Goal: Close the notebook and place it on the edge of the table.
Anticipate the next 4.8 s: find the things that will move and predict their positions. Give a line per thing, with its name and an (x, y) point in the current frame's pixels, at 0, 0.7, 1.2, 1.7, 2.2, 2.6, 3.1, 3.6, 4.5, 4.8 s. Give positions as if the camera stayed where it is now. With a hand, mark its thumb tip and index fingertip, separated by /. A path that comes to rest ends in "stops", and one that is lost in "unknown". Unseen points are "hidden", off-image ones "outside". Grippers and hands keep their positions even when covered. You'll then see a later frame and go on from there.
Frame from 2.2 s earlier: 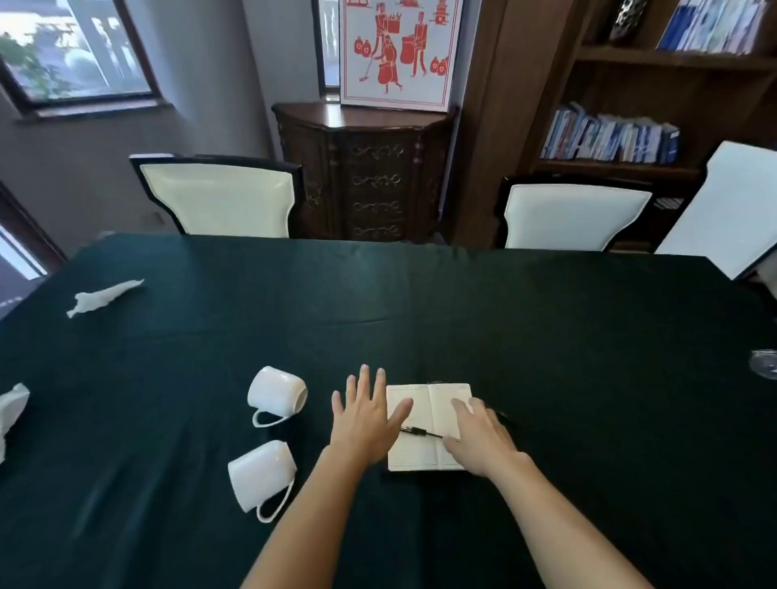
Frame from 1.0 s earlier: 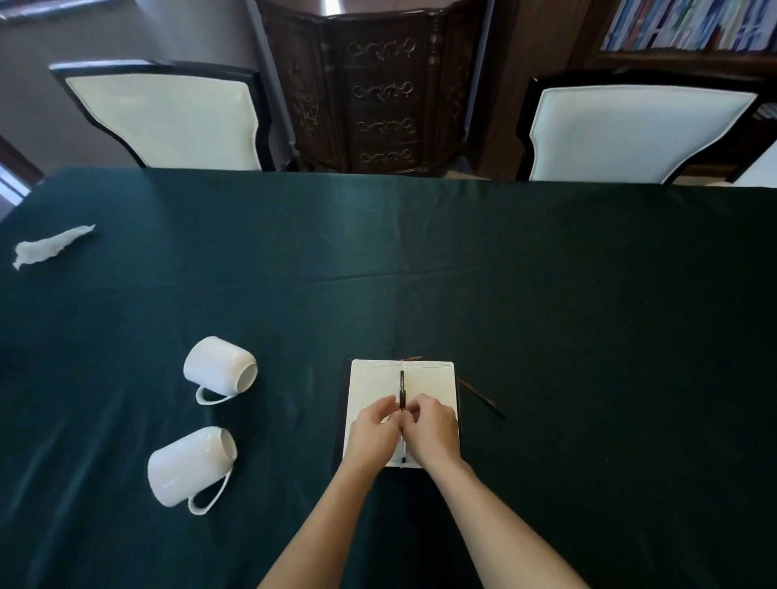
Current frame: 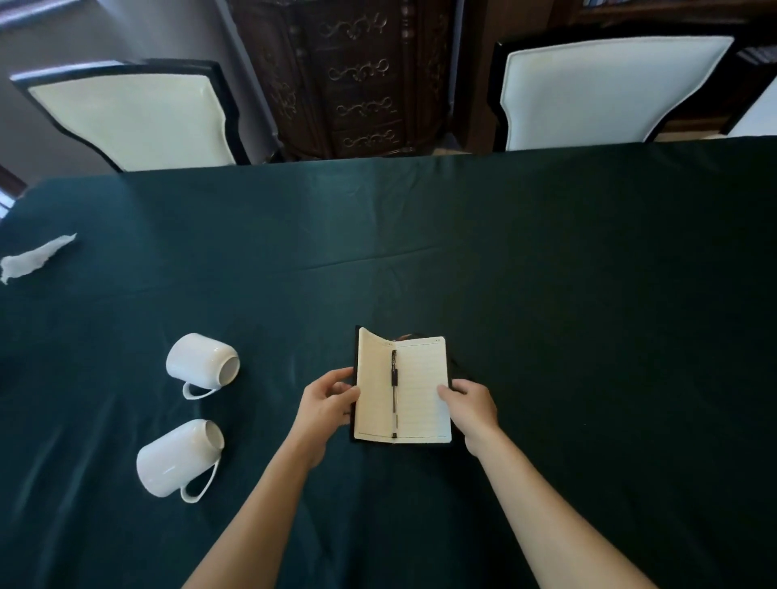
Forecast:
brown notebook: (402, 389) (436, 404) (347, 477) outside hidden hidden hidden hidden hidden hidden
left hand: (356, 389)/(359, 372) (424, 431)/(419, 400) (310, 385)/(325, 359) outside unknown
right hand: (443, 387)/(439, 397) (447, 413)/(443, 400) (359, 490)/(352, 462) outside unknown

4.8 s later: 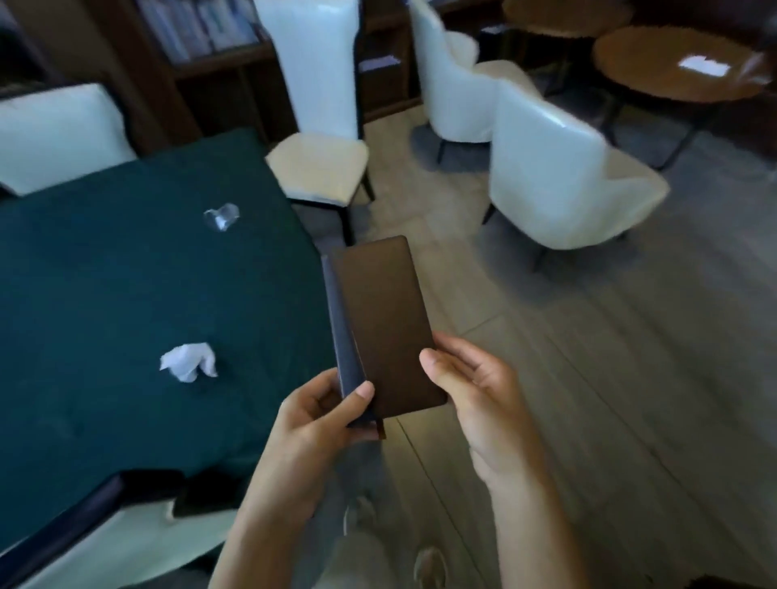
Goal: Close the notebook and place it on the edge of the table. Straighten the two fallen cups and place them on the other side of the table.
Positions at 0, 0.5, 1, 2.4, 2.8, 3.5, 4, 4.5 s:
brown notebook: (385, 329) (299, 298) (316, 325) (311, 330) (311, 330) (311, 330) hidden hidden
left hand: (367, 383)/(378, 372) (288, 328)/(291, 323) (312, 350)/(310, 355) (314, 376)/(305, 376) (272, 475)/(214, 486) outside unknown
right hand: (422, 357)/(420, 342) (317, 310)/(321, 289) (330, 331)/(337, 318) (368, 338)/(369, 323) (317, 409)/(325, 358) outside outside outside

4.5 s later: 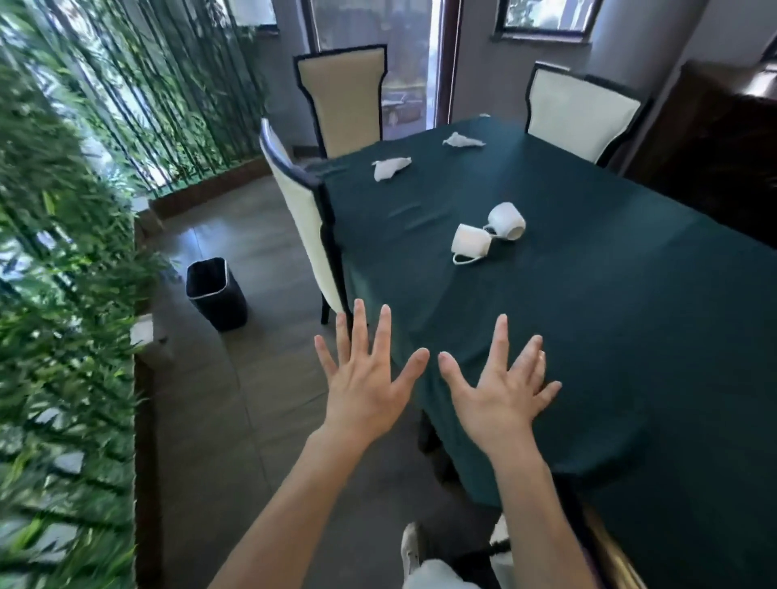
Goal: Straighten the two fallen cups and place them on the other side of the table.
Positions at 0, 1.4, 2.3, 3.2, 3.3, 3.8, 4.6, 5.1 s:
white mug: (471, 243) (462, 239) (455, 226) (446, 235) stops
left hand: (424, 351)/(381, 304) (449, 225)/(452, 232) (446, 215)/(451, 220) (456, 211)/(456, 221) (468, 201)/(468, 213) (497, 197)/(496, 206) (498, 193)/(500, 207) (486, 216)/(490, 225)
right hand: (444, 351)/(506, 315) (459, 249)/(470, 224) (437, 227)/(465, 223) (474, 245)/(475, 242) (484, 232)/(487, 232) (491, 220)/(521, 206) (489, 209)/(524, 204) (472, 231)/(510, 228)

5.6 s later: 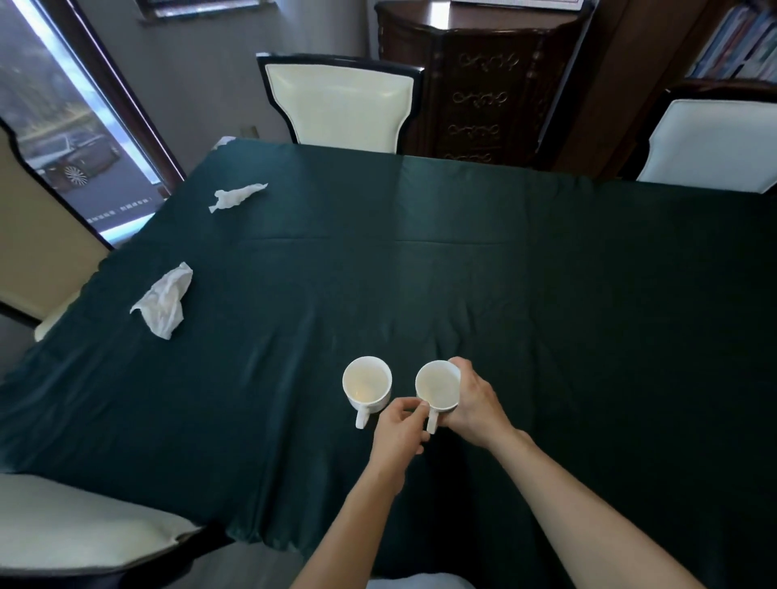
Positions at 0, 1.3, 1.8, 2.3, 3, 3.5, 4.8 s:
white mug: (367, 385) (367, 385) (367, 383) (372, 388) outside outside outside
white mug: (438, 387) (433, 400) (429, 397) (427, 413) outside outside outside
left hand: (425, 403)/(428, 404) (347, 436)/(347, 428) (361, 411)/(366, 410) (375, 412)/(381, 428) outside outside outside
right hand: (423, 415)/(447, 369) (443, 443)/(446, 432) (416, 427)/(403, 429) (426, 435)/(407, 452) outside unknown

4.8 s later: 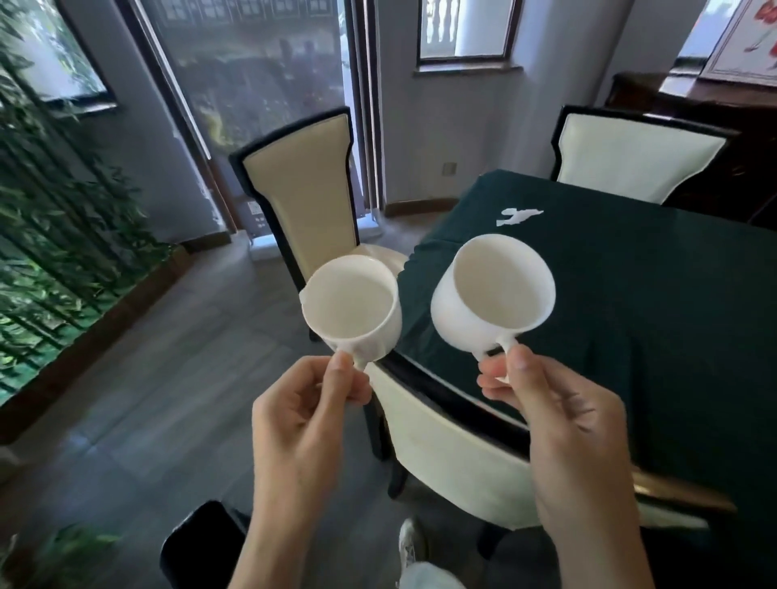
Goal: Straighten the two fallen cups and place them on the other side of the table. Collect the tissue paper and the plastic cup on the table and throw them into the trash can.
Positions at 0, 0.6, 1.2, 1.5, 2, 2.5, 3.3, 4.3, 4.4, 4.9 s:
white mug: (353, 308) (383, 249) (406, 287) (408, 302) (406, 311) stops
white mug: (493, 295) (468, 251) (446, 300) (446, 309) (442, 322) stops
large crumpled white tissue: (482, 287) (482, 287) (482, 287) (482, 287) (482, 287) (482, 287) (472, 293) (498, 266) stops
left hand: (336, 354)/(361, 376) (369, 259)/(380, 280) (398, 293)/(399, 305) (400, 309)/(399, 324) (397, 325)/(395, 335) (384, 300)/(388, 299) (477, 279)/(472, 268) (488, 265)/(491, 263) stops
right hand: (528, 350)/(488, 363) (475, 267)/(460, 281) (444, 308)/(434, 321) (439, 318)/(429, 330) (431, 340)/(423, 344) (465, 335)/(462, 335) (478, 291)/(477, 291) (499, 221)/(498, 217) (498, 221)/(499, 216) (521, 215)/(515, 215)

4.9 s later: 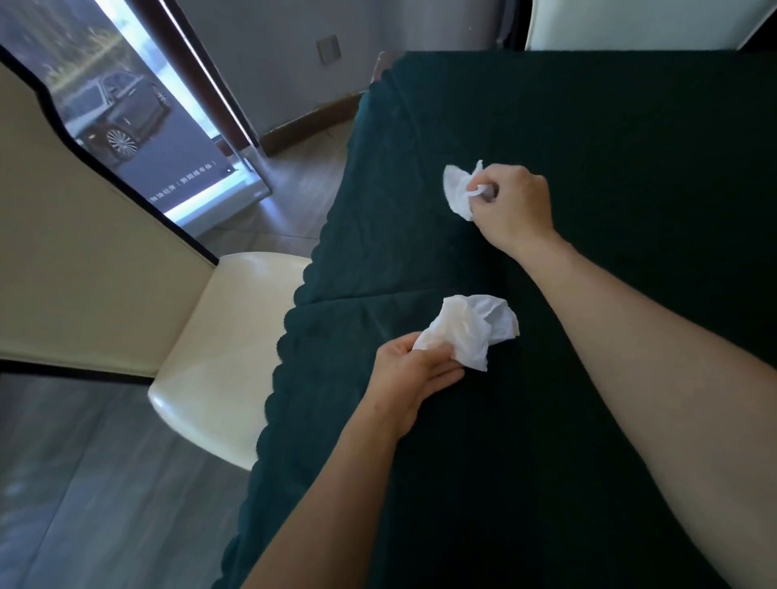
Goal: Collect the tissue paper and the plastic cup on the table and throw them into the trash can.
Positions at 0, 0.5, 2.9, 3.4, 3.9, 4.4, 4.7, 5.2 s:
large crumpled white tissue: (469, 328) (449, 377) hidden hidden hidden hidden hidden hidden
long twisted white tissue: (463, 189) (498, 313) hidden hidden hidden hidden hidden hidden
left hand: (451, 349)/(457, 338) (435, 413)/(480, 368) unknown
right hand: (488, 192)/(473, 190) (521, 293)/(533, 285) unknown

